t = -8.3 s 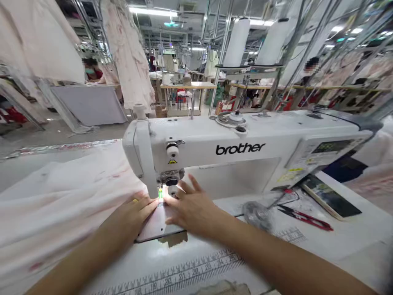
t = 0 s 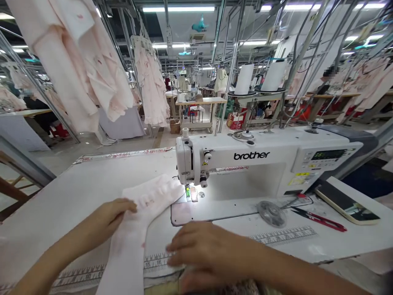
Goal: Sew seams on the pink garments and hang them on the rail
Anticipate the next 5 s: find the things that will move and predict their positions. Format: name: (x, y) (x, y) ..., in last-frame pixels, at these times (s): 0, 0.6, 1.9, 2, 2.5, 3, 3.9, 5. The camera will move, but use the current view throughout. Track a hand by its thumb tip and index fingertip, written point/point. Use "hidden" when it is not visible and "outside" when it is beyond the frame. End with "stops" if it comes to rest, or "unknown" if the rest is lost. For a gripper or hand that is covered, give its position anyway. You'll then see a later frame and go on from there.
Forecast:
small pink ruffled fabric piece: hidden (150, 198) (173, 181) (172, 180) (168, 182) (170, 181) (162, 185) (144, 180)
right hand: (178, 287)/(170, 266) (190, 231)/(180, 211) (195, 222)/(194, 212) (195, 222)/(194, 211) (195, 214)/(194, 207) (196, 213)/(193, 209) (195, 205)/(195, 200) (197, 207)/(195, 205)

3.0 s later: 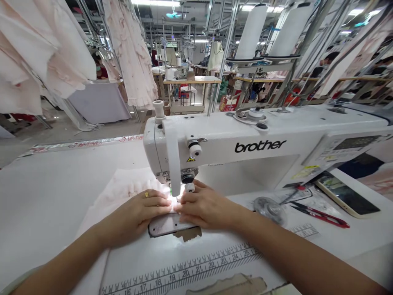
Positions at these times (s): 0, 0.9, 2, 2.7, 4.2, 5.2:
small pink ruffled fabric piece: (120, 198) (112, 201) (55, 205) stops
small pink ruffled fabric piece: hidden hidden (118, 267) (147, 266) (140, 242) (139, 223)
left hand: (155, 210)/(176, 211) (154, 198)/(171, 191) (145, 217)/(148, 206) (156, 217)/(170, 206) (160, 205)/(176, 201) (157, 198)/(171, 193)
right hand: (180, 221)/(177, 213) (178, 209)/(180, 200) (180, 212)/(178, 208) (181, 236)/(177, 231) (178, 216)/(178, 205) (181, 213)/(180, 204)

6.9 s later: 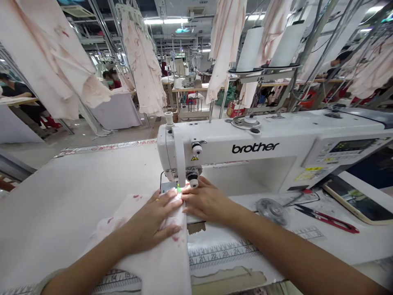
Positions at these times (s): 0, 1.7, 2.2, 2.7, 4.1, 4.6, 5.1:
small pink ruffled fabric piece: (154, 250) (144, 261) hidden hidden hidden hidden hidden
small pink ruffled fabric piece: (128, 213) (115, 237) hidden hidden hidden hidden hidden
pink floral garment: hidden hidden (2, 288) (3, 281) (111, 220) (118, 214) (119, 215)
right hand: (182, 210)/(181, 203) (171, 235)/(162, 217) (167, 277)/(157, 234) outside/(146, 237) (182, 215)/(178, 209) (182, 224)/(184, 227) (185, 223)/(179, 225)

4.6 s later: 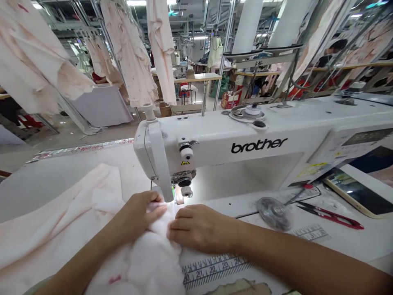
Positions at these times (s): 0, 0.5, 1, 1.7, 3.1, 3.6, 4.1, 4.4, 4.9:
pink floral garment: (95, 234) (96, 234) (96, 238) (94, 243) (93, 235) (98, 236) (87, 245) (85, 247) (101, 236)
left hand: (163, 205)/(158, 211) (163, 205)/(159, 211) (166, 203)/(161, 209) (166, 203)/(154, 215) (162, 193)/(157, 201) (162, 193)/(154, 199) (153, 241)/(158, 241) (145, 223)/(149, 222) (156, 236)/(171, 216)
right hand: (175, 236)/(178, 238) (178, 235)/(172, 238) (177, 225)/(174, 222) (176, 225)/(175, 221) (178, 214)/(177, 211) (178, 218)/(178, 207) (182, 275)/(190, 262) outside/(169, 288) (180, 263)/(185, 258)

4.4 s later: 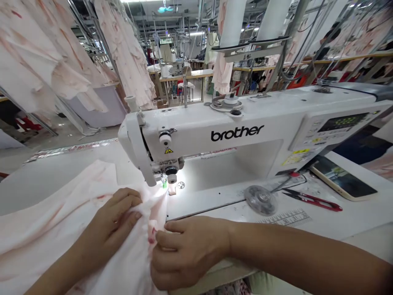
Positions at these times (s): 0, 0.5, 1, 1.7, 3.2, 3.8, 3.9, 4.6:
pink floral garment: (80, 229) (95, 220) (93, 227) (93, 220) (87, 222) (92, 221) stops
left hand: (136, 210)/(141, 210) (148, 223)/(163, 205) (149, 224)/(165, 212) (156, 212)/(166, 206) (139, 208)/(149, 200) (148, 210)/(151, 211) (146, 215)/(157, 210) (149, 226)/(171, 215)
right hand: (161, 272)/(159, 266) (168, 243)/(174, 240) (173, 246)/(181, 244) (172, 227)/(177, 230) (164, 224)/(159, 210) (176, 235)/(182, 229) (174, 232)/(173, 229) (175, 229)/(178, 231)

